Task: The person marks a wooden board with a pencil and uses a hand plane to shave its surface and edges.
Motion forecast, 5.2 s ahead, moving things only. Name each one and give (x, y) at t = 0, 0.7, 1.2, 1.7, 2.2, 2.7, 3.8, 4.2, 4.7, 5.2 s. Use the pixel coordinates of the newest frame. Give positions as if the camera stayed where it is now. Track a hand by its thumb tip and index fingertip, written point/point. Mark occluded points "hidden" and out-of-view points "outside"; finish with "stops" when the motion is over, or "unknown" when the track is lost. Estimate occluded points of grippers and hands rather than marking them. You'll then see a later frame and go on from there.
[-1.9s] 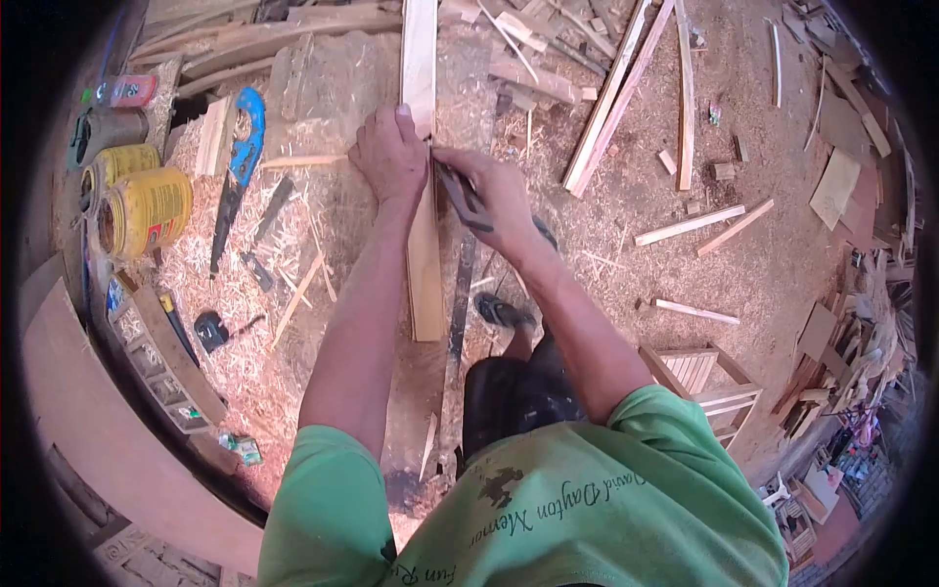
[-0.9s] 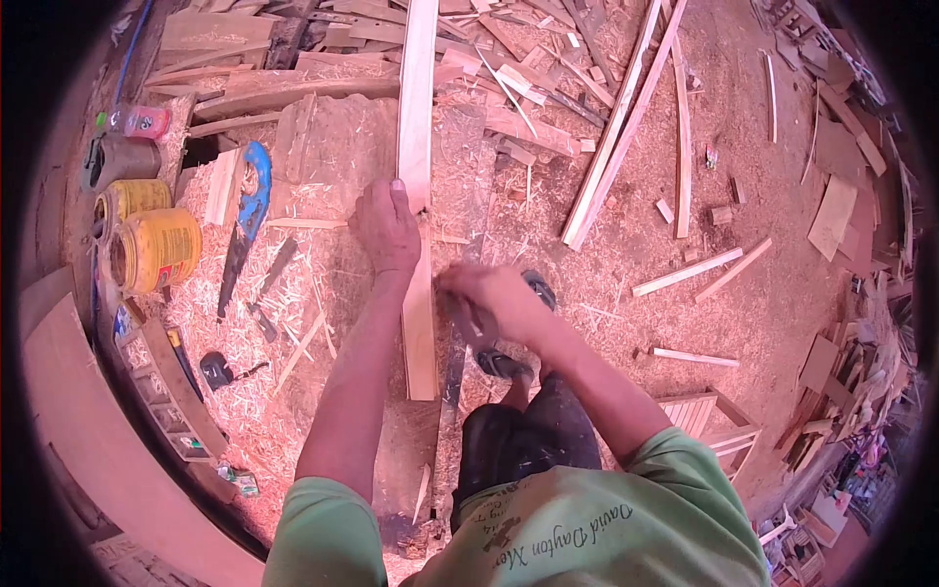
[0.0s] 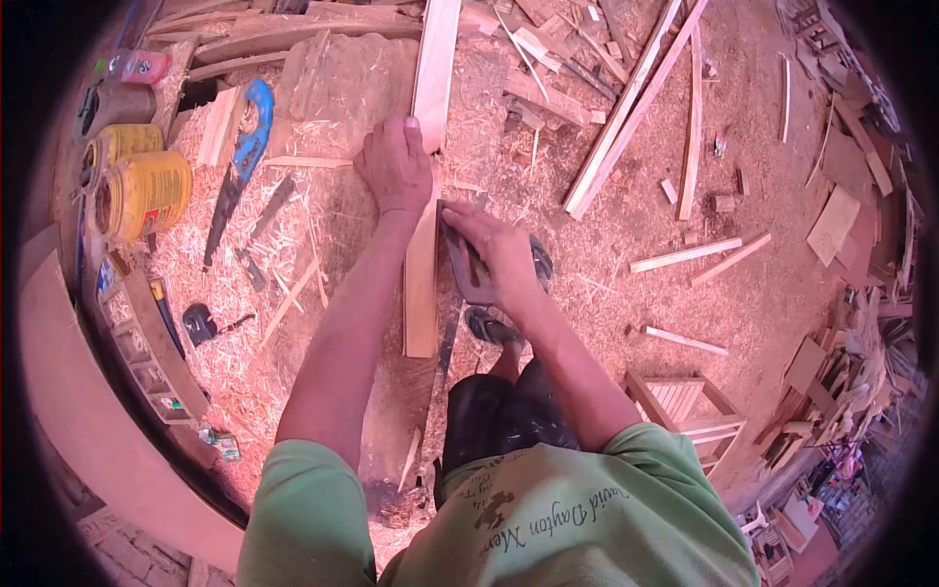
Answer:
long pale wooden board: (433, 91) (433, 94) (433, 71) (370, 196) (366, 202) (381, 141) (360, 163) (342, 229) (341, 236) (346, 225)
dark slotted metal plane blade: (464, 261) (494, 380) (578, 172) (464, 234) (384, 247) (332, 256) (320, 274) (348, 262) (334, 256) (361, 298)
left hand: (413, 120)/(404, 125) (412, 121)/(403, 126) (437, 138)/(400, 125) (319, 246)/(311, 257) (306, 246)/(304, 251) (308, 252)/(303, 253) (307, 260)/(307, 258) (300, 259)/(301, 257) stops
right hand: (464, 254)/(446, 217) (486, 380)/(475, 364) (566, 167)/(551, 148) (450, 252)/(427, 242) (382, 257)/(356, 263) (347, 268)/(335, 275) (336, 280)/(328, 290) (352, 276)/(334, 276) (348, 277)/(334, 284) (354, 292)/(336, 303)

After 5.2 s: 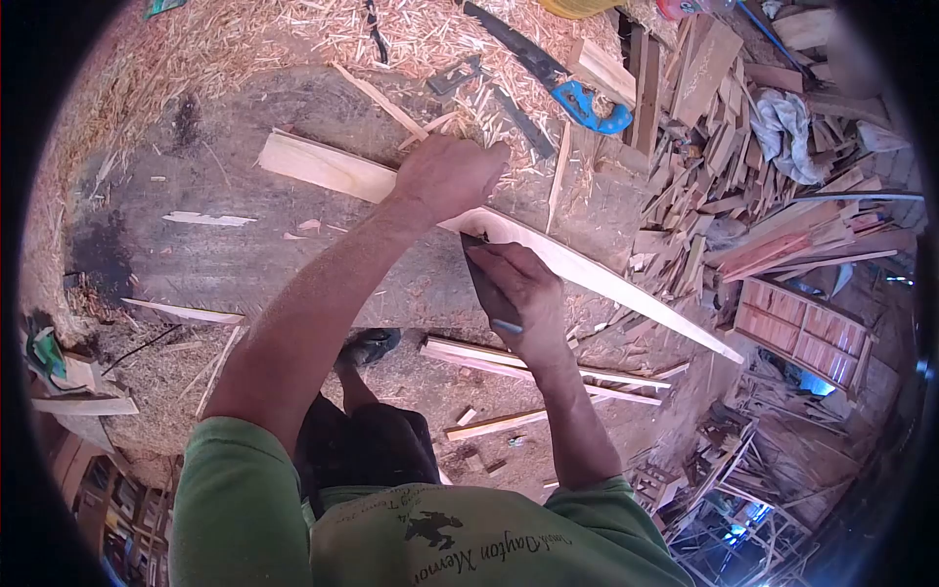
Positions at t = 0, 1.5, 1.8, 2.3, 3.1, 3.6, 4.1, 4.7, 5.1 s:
long pale wooden board: (534, 244) (541, 248) stops
dark slotted metal plane blade: (490, 285) (500, 321) (513, 324) (515, 303) (505, 289) (459, 272) (489, 292) (474, 281) (456, 267)
left hand: (491, 173)/(484, 165) (500, 167)/(487, 162) (503, 164)/(487, 159) (504, 170)/(487, 163) (510, 180)/(487, 171) stops
right hand: (486, 269)/(477, 250) (492, 309)/(487, 280) (494, 296)/(509, 270) (501, 279)/(524, 261) (491, 276)/(516, 261) (432, 267)/(478, 248) (473, 280)/(505, 262) (467, 271)/(498, 253) (442, 263)/(478, 243)

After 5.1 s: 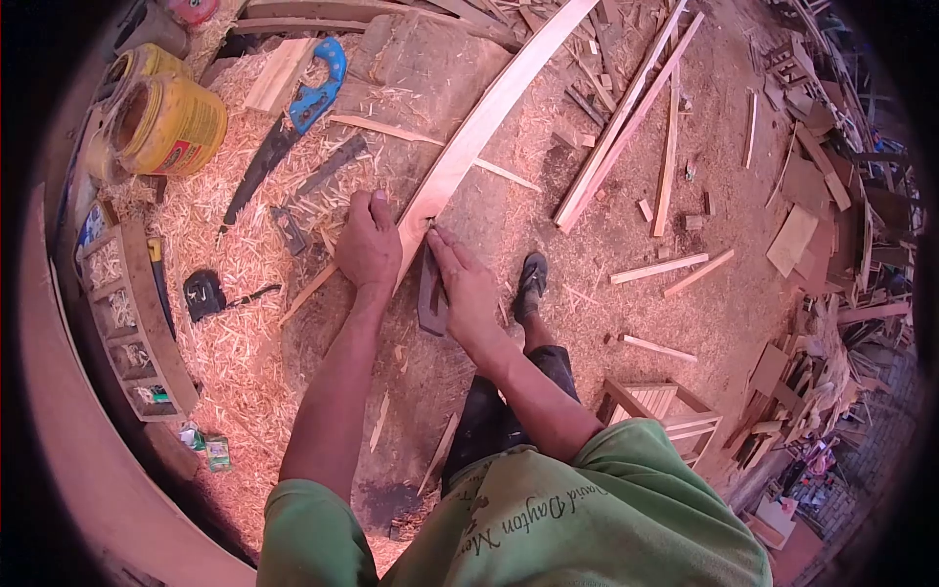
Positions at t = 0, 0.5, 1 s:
long pale wooden board: (458, 157) (487, 124) (551, 139)
dark slotted metal plane blade: (433, 285) (440, 341) (453, 361)
left hand: (380, 192)/(372, 204) (439, 218)/(411, 199) (448, 361)/(400, 326)
right hand: (440, 271)/(430, 233) (408, 359)/(403, 349) (483, 295)/(473, 300)

